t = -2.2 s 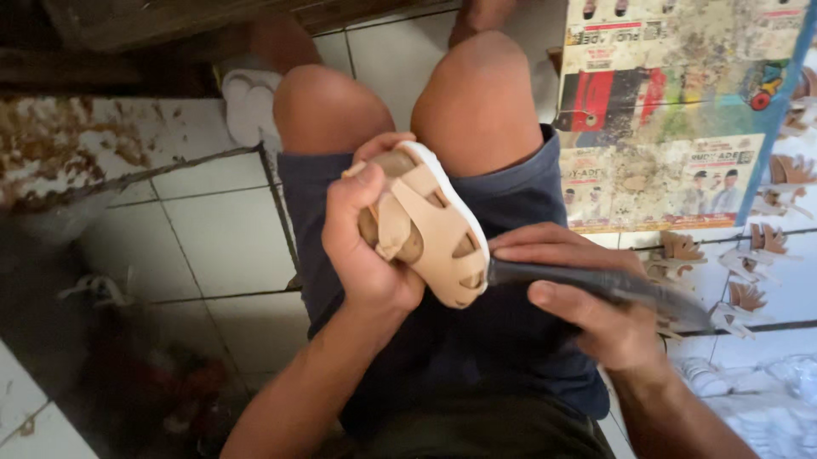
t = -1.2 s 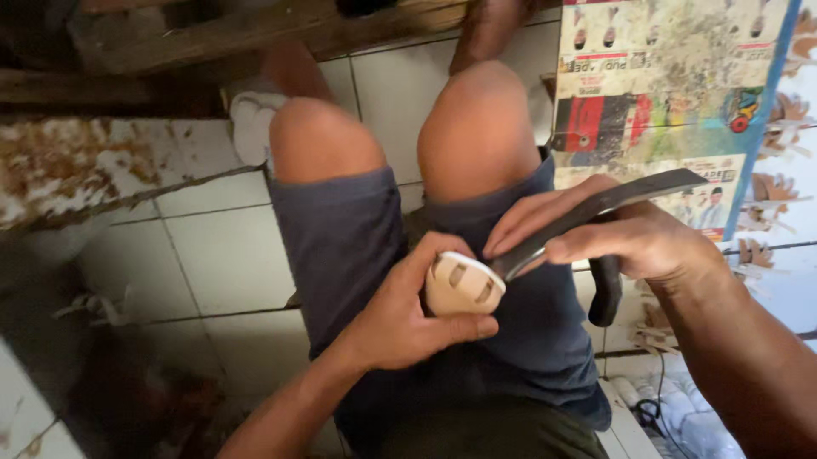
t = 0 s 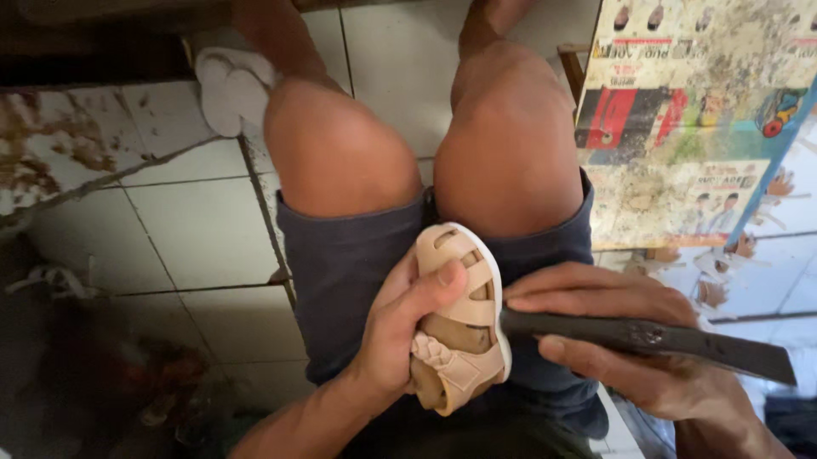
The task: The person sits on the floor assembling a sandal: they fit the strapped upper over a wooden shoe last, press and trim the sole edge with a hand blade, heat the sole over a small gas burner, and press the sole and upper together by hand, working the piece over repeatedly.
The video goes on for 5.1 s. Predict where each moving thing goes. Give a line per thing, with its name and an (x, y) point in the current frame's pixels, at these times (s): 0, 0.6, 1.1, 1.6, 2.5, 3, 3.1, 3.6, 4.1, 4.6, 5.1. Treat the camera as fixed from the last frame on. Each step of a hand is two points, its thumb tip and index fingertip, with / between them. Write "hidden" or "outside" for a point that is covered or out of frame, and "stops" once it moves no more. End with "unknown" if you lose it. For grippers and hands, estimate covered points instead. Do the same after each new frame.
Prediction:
beige sandal with white sole on a wooden last: (460, 319) (456, 303) (452, 296) (449, 296) (455, 304) (465, 299) (469, 297) (497, 308) (484, 314) (419, 319) outside
black cobbler's hammer: (638, 339) (628, 357) (629, 375) (630, 345) (643, 310) (660, 265) (676, 279) (698, 294) (747, 208) (688, 405) outside
left hand: (451, 268)/(471, 256) (434, 247)/(467, 247) (456, 271)/(459, 241) (448, 270)/(455, 240) (479, 291)/(474, 252) (496, 310)/(471, 266) (509, 319)/(483, 271) (528, 340)/(495, 284) (522, 357)/(483, 286) (404, 367)/(228, 198) unknown
right hand: (551, 351)/(522, 307) (553, 358)/(526, 319) (536, 353)/(519, 315) (535, 338)/(518, 302) (544, 312)/(517, 269) (575, 280)/(539, 235) (576, 307)/(542, 270) (602, 323)/(558, 293) (615, 282)/(565, 252) (678, 420)/(592, 315) outside/(686, 458)

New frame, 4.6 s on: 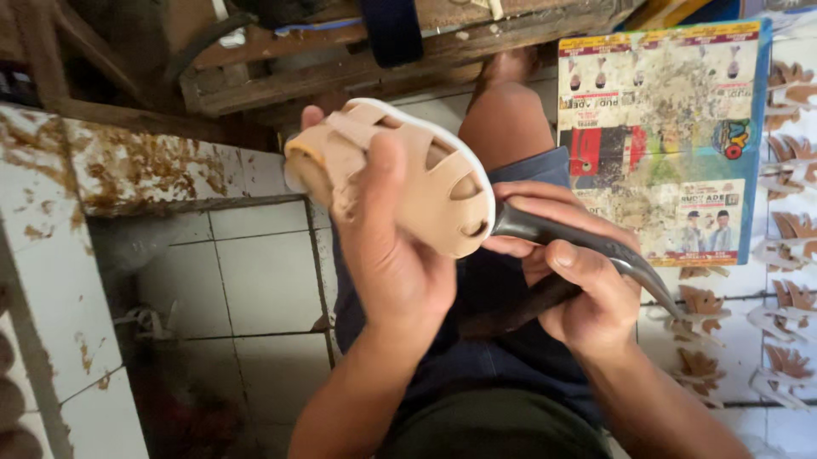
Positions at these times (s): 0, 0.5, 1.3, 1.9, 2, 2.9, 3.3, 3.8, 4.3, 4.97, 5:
beige sandal with white sole on a wooden last: (396, 176) (386, 197) (409, 186) (383, 198) (380, 212) (389, 264) (427, 236) (438, 216) (438, 220) (448, 226) (449, 226)
black cobbler's hammer: (587, 252) (662, 317) (650, 305) (620, 309) (622, 307) (653, 304) (592, 250) (581, 238) (578, 213) (581, 220) (581, 226)
left hand: (377, 159)/(307, 114) (430, 176)/(272, 123) (422, 190)/(320, 95) (434, 214)/(272, 120) (439, 223)/(254, 138) (477, 285)/(330, 193) (406, 209)/(404, 162) (424, 205)/(436, 166) (433, 212)/(453, 180) stops
right hand: (571, 249)/(521, 210) (551, 283)/(546, 227) (583, 315)/(555, 259) (570, 317)/(539, 260) (576, 315)/(542, 258) (536, 302)/(511, 255) (522, 263)/(507, 238) (523, 247)/(508, 231) (511, 246)/(492, 233) (516, 245)/(497, 225) (516, 248)/(498, 226)

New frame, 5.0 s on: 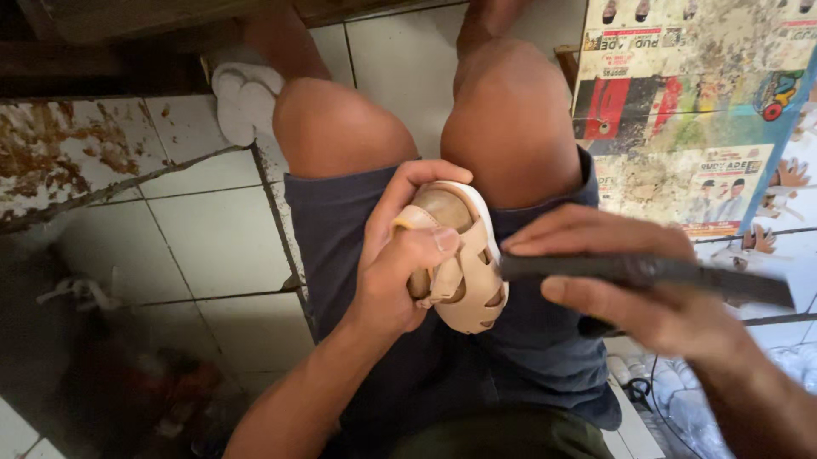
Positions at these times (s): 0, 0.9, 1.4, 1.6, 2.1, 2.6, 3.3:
beige sandal with white sole on a wooden last: (454, 255) (482, 271) (559, 265) (580, 262) (570, 366) (541, 361) (455, 142)
black cobbler's hammer: (638, 272) (673, 182) (670, 161) (676, 197) stops
left hand: (441, 243)/(459, 182) (517, 351)/(477, 180) (607, 346)/(579, 179) (636, 346)/(604, 178) (608, 456)/(624, 347) outside/(559, 321) (469, 178)/(449, 85)
right hand: (543, 286)/(518, 250) (617, 170)/(597, 142) (604, 189)/(644, 130) (559, 323)/(638, 263) (566, 437)/(567, 259) (527, 412)/(550, 317) (458, 152)/(468, 53)

